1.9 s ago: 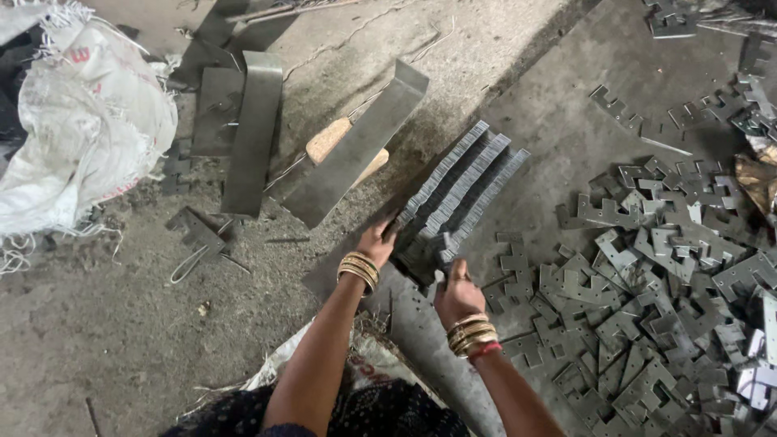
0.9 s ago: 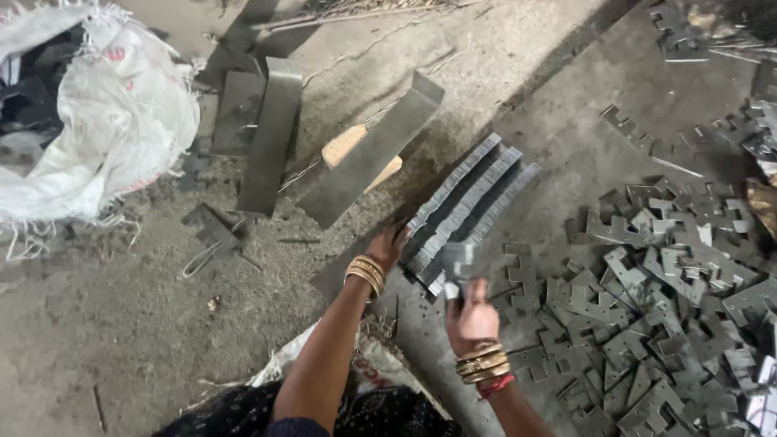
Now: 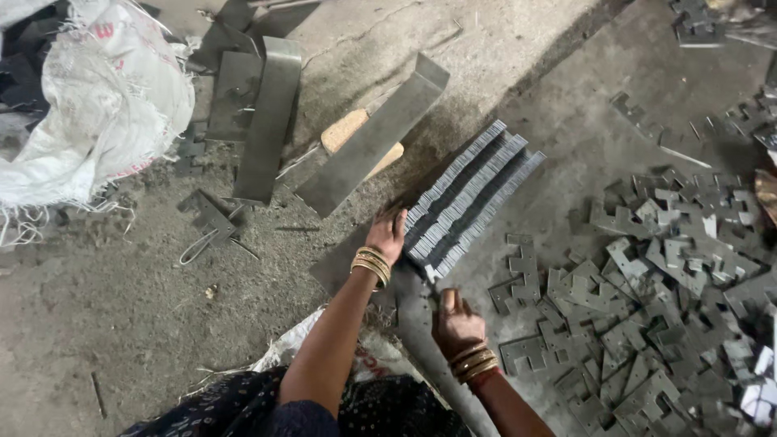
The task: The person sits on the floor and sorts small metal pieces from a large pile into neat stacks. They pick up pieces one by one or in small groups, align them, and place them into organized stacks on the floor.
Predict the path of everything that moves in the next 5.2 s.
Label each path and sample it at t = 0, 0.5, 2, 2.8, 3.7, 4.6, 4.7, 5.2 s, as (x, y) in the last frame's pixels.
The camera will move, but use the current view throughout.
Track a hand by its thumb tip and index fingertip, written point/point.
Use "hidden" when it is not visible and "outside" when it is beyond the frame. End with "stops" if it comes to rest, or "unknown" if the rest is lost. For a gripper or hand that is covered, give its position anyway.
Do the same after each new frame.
long bent metal strip: (371, 137) (371, 137) (371, 137) (371, 137) (386, 157) (465, 202) (464, 202) (473, 206)
thin bunch of E-shaped plates: (435, 291) (484, 308) (494, 259) (478, 268) (463, 282) (475, 288) (473, 295) (505, 283)
left hand: (404, 217)/(402, 210) (408, 219)/(410, 208) (412, 224)/(413, 211) (418, 223)/(416, 212) (328, 196)/(318, 195) (408, 250)/(386, 225) (417, 252)/(387, 226) (460, 265)/(415, 234)
right hand: (436, 305)/(448, 300) (491, 302)/(499, 301) (494, 276)/(501, 274) (474, 277)/(483, 283) (484, 307)/(497, 301) (492, 306)/(513, 297) (497, 309)/(518, 297) (536, 287)/(539, 279)

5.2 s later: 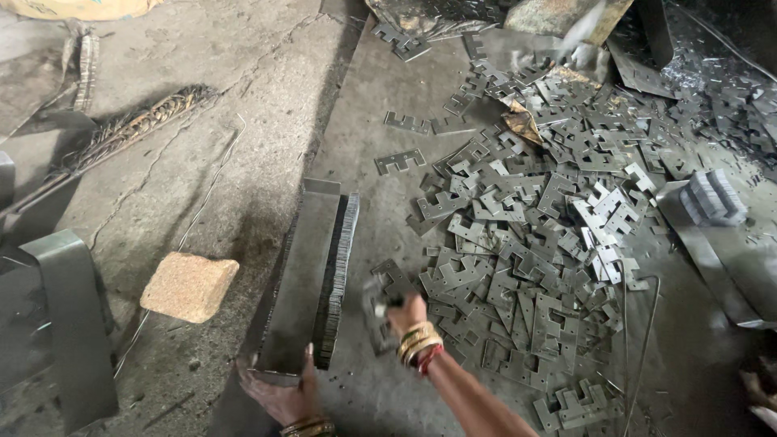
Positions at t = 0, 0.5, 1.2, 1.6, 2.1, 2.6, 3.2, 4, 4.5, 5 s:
long bent metal strip: (301, 279) (310, 261) (291, 290) (348, 287) stops
thin bunch of E-shaped plates: (379, 316) (291, 305) (336, 216) stops
U-shaped bent wire: (636, 358) hidden hidden hidden (682, 382) (626, 292) (551, 360) (705, 386) (713, 365) (713, 365)
left hand: (308, 349)/(244, 357) (301, 356)/(246, 364) (303, 368)/(211, 390) (370, 342)/(333, 319) (441, 395)/(433, 350) (433, 394)/(421, 352) (444, 392)/(431, 348) (445, 388)/(431, 350) (447, 392)/(430, 355) (505, 341)/(510, 313)
right hand: (387, 312)/(387, 303) (315, 304)/(305, 290) (350, 218)/(341, 191) (590, 360)/(604, 334) (657, 390)/(666, 389) (602, 305)/(602, 304) (515, 390)/(543, 371) (655, 411)/(666, 391) outside/(617, 411) (547, 385)/(562, 372)

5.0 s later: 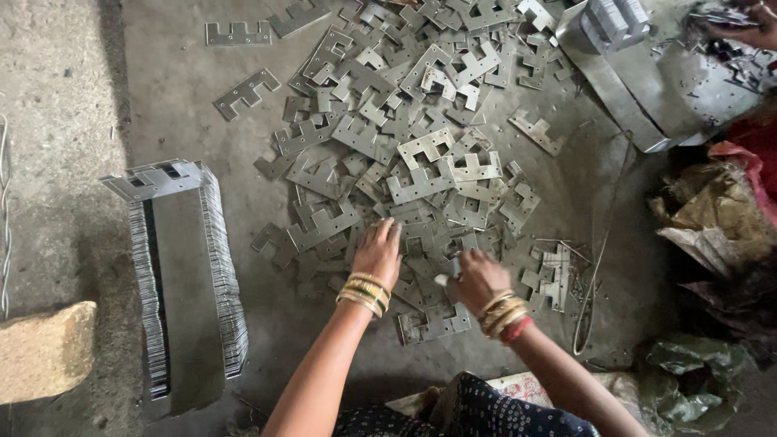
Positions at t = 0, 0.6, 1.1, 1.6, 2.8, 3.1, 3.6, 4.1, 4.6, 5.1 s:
loose bunch of E-shaped plates: hidden (370, 263) (362, 279) (374, 302) (379, 307) (379, 304) (377, 306) (375, 313) (390, 311) (377, 313)
left hand: (399, 254)/(398, 224) (375, 278)/(365, 277) (382, 314)/(384, 290) (375, 301)/(371, 290) (353, 293)/(369, 289) (353, 290)/(380, 288) (347, 293)/(372, 289) (342, 294)/(380, 298) (354, 295)/(380, 300) (346, 298)/(372, 296)
right hand: (450, 281)/(464, 262) (453, 288)/(454, 266) (448, 292)/(451, 268) (450, 287)/(434, 262) (478, 234)/(487, 206) (488, 225)/(490, 204) (461, 294)/(472, 265) (468, 300)/(469, 290) (457, 258)/(478, 237) (476, 258)/(473, 241)

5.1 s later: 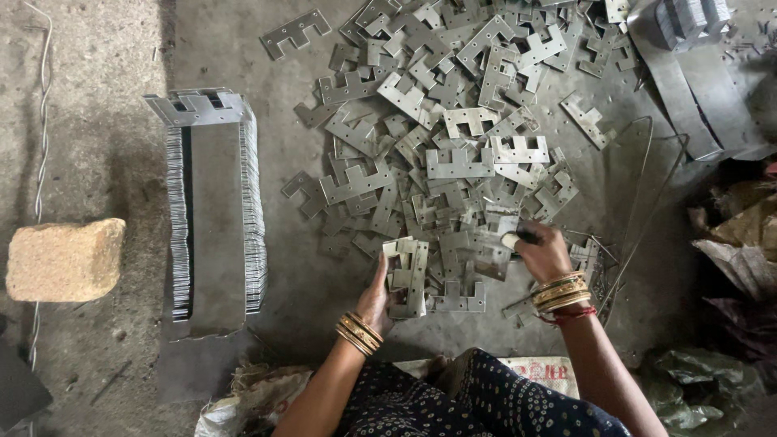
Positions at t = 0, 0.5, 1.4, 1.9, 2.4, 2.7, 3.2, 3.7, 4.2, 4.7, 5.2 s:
loose bunch of E-shaped plates: (406, 278) (404, 281) (382, 296) (391, 295) (388, 293) (391, 292) (382, 297) (394, 299) (397, 295) (398, 298) (410, 295)
left hand: (379, 258)/(401, 260) (371, 254)/(383, 255) (344, 267)/(391, 271) (361, 270)/(399, 273) (358, 271)/(388, 277) (354, 269)/(371, 273) (345, 269)/(394, 275) (362, 267)/(406, 281) (373, 270)/(404, 273) (373, 270)/(411, 280) (393, 271)/(413, 275)
right hand: (516, 242)/(515, 224) (459, 254)/(482, 244) (460, 276)/(470, 243) (466, 284)/(462, 263) (462, 313)/(458, 287) (442, 296)/(437, 277) (453, 282)/(449, 260) (469, 256)/(464, 237) (477, 286)/(471, 274) (524, 261)/(526, 228) (503, 266)/(498, 254)

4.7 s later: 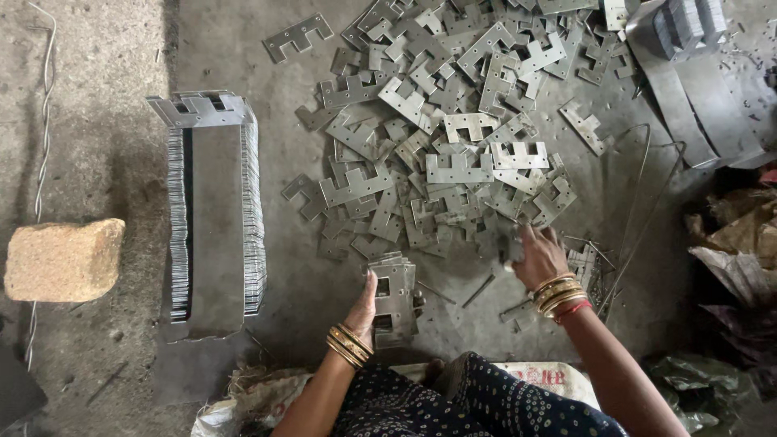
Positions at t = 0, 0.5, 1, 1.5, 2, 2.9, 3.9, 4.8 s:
loose bunch of E-shaped plates: (395, 299) (406, 296) (392, 295) (395, 274) (389, 279) (403, 265) (409, 258) (409, 267)
left hand: (370, 270)/(407, 281) (389, 272)/(409, 276) (363, 266)/(382, 270) (370, 250)/(398, 249) (357, 251)/(392, 251) (371, 243)/(400, 249) (404, 247)/(411, 243) (402, 254)/(408, 255)
right hand: (519, 263)/(520, 230) (498, 266)/(493, 255) (464, 186)/(452, 168) (457, 234)/(451, 211) (457, 236)/(452, 215) (559, 144)/(566, 139) (518, 187)/(507, 163) (513, 194)/(511, 156)

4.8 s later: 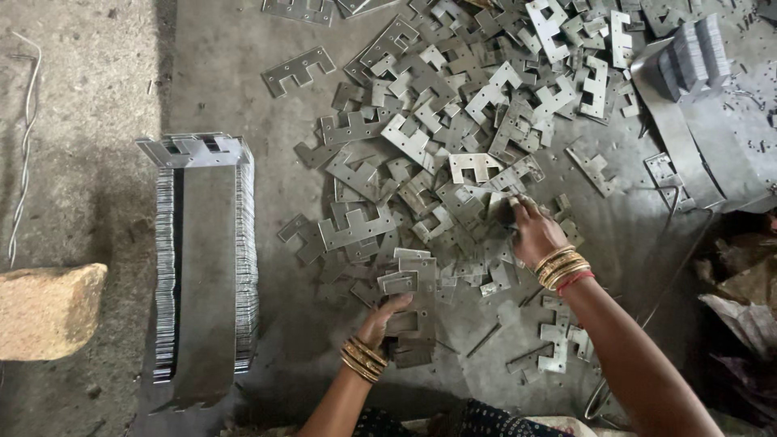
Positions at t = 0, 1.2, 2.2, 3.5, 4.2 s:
loose bunch of E-shaped plates: (412, 308) (400, 312) (390, 327) (391, 323) (390, 315)
left hand: (405, 296)/(410, 295) (366, 287)/(394, 286) (357, 291)/(392, 287) (364, 299)/(393, 302) (372, 303)/(389, 298)
right hand: (519, 236)/(517, 198) (465, 224)/(483, 206) (487, 260)/(463, 242) (483, 268)/(497, 238) (495, 280)/(495, 260)

